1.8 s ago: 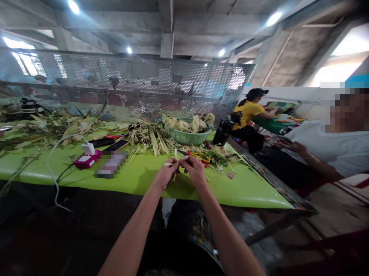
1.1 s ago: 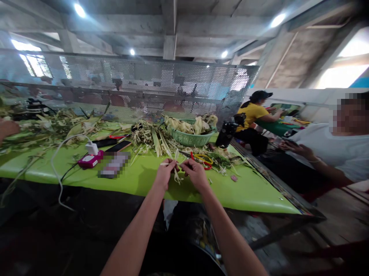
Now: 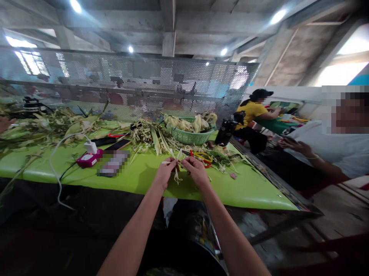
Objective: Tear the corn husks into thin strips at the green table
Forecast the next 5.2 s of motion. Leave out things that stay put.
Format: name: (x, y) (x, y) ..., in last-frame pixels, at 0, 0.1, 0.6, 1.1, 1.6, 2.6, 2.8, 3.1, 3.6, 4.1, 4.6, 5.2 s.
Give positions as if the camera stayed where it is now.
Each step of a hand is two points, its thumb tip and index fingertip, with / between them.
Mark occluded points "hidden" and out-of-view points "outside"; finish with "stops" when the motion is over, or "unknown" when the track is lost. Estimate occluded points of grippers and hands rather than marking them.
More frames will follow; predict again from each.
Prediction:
left hand: (179, 160)/(176, 163) (177, 159)/(176, 162) (175, 158)/(175, 162) (180, 164)/(178, 167) (179, 162)/(179, 164) (177, 159)/(176, 162) (180, 160)/(179, 163) (182, 163)/(182, 165) (182, 164)/(183, 165) (179, 161)/(179, 165) (182, 163)/(181, 167) (183, 169)/(185, 170)

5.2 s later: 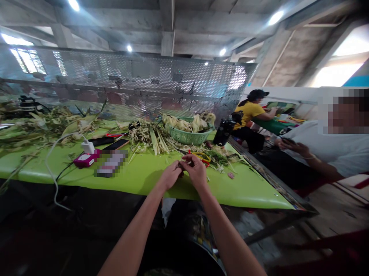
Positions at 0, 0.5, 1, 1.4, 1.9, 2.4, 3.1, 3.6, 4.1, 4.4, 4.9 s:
left hand: (181, 169)/(183, 170) (181, 163)/(180, 167) (180, 164)/(180, 166) (179, 162)/(175, 163) (179, 164)/(177, 163) (179, 165)/(178, 164) (180, 168)/(177, 166) unknown
right hand: (182, 161)/(183, 159) (182, 160)/(185, 161) (184, 161)/(183, 159) (180, 162)/(180, 161) (180, 163)/(179, 162) (181, 164)/(180, 163) (180, 165)/(180, 159) (179, 165)/(177, 163) (184, 160)/(183, 162) (186, 159)/(185, 157) (183, 160)/(181, 160)

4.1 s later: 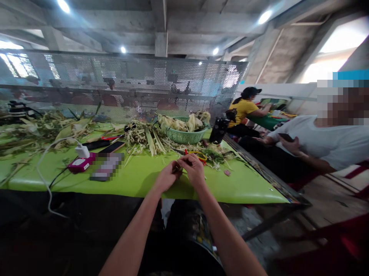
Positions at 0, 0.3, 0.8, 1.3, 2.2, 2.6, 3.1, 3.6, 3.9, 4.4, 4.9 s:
thin corn husk strips: (179, 165) (172, 161) (176, 161) (181, 163) (170, 161) (174, 161) (172, 162) (176, 162) (178, 162) (178, 164) (181, 166)

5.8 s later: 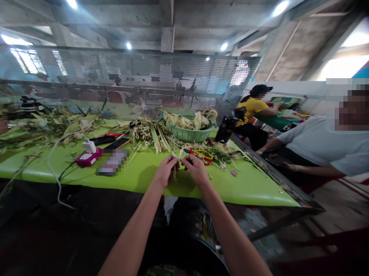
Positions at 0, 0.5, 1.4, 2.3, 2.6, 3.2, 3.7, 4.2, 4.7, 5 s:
thin corn husk strips: (179, 160) (180, 160) (178, 159) (175, 159) (176, 159) (175, 160) (178, 159) (180, 160) (181, 148) (181, 146)
left hand: (179, 159)/(178, 162) (180, 160)/(179, 160) (179, 159)/(176, 159) (176, 157)/(175, 158) (175, 157)/(176, 158) (178, 158)/(176, 159) (178, 158)/(177, 159) (180, 156)/(179, 161) (185, 145)/(182, 149) (182, 144)/(181, 148)
right hand: (182, 160)/(184, 164) (185, 157)/(188, 160) (179, 165)/(179, 164) (179, 164)/(178, 163) (180, 164)/(179, 163) (178, 165)/(178, 165) (183, 160)/(183, 156) (183, 159)/(183, 161) (185, 146)/(184, 148) (184, 144)/(184, 147)

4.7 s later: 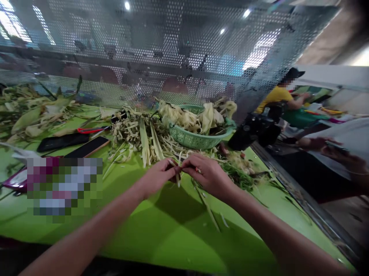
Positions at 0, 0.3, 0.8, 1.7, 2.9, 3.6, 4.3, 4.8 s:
thin corn husk strips: (178, 170) (178, 163) (175, 162) (179, 164) (181, 163) (183, 164) stops
left hand: (184, 168)/(179, 172) (181, 161)/(178, 164) (175, 159)/(175, 164) (180, 167)/(181, 167) (178, 165)/(178, 168) (182, 167)/(182, 173) stops
right hand: (185, 168)/(183, 171) (184, 160)/(183, 164) (184, 161)/(181, 159) (183, 159)/(185, 163) (181, 166)/(181, 158) (184, 159)/(187, 163) (184, 160)/(186, 165) (186, 156)/(189, 162)

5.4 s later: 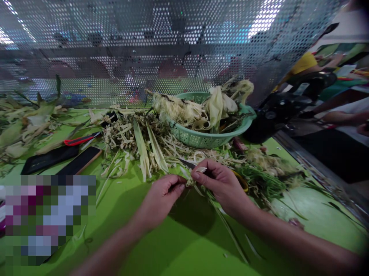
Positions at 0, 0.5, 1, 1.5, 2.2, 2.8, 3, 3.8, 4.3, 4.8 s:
thin corn husk strips: (190, 182) (190, 181) (189, 181) (189, 181) (185, 178) (183, 177) (183, 177) (180, 175) (185, 178) (187, 179)
left hand: (185, 184)/(190, 188) (189, 187)/(190, 190) (188, 185)/(189, 186) (186, 187)/(189, 190) (186, 183)/(185, 183) (185, 181)/(181, 182) (184, 182)/(181, 183) (180, 179)/(177, 177) (184, 183)/(182, 180) (188, 186)/(188, 183)
right hand: (193, 173)/(197, 176) (192, 175)/(196, 178) (192, 175)/(196, 177) (192, 175)/(195, 179) (192, 176)/(191, 168) (190, 180)/(188, 179) (190, 180)/(188, 179) (193, 172)/(198, 182) (191, 177)/(192, 177) (191, 178)/(192, 178)

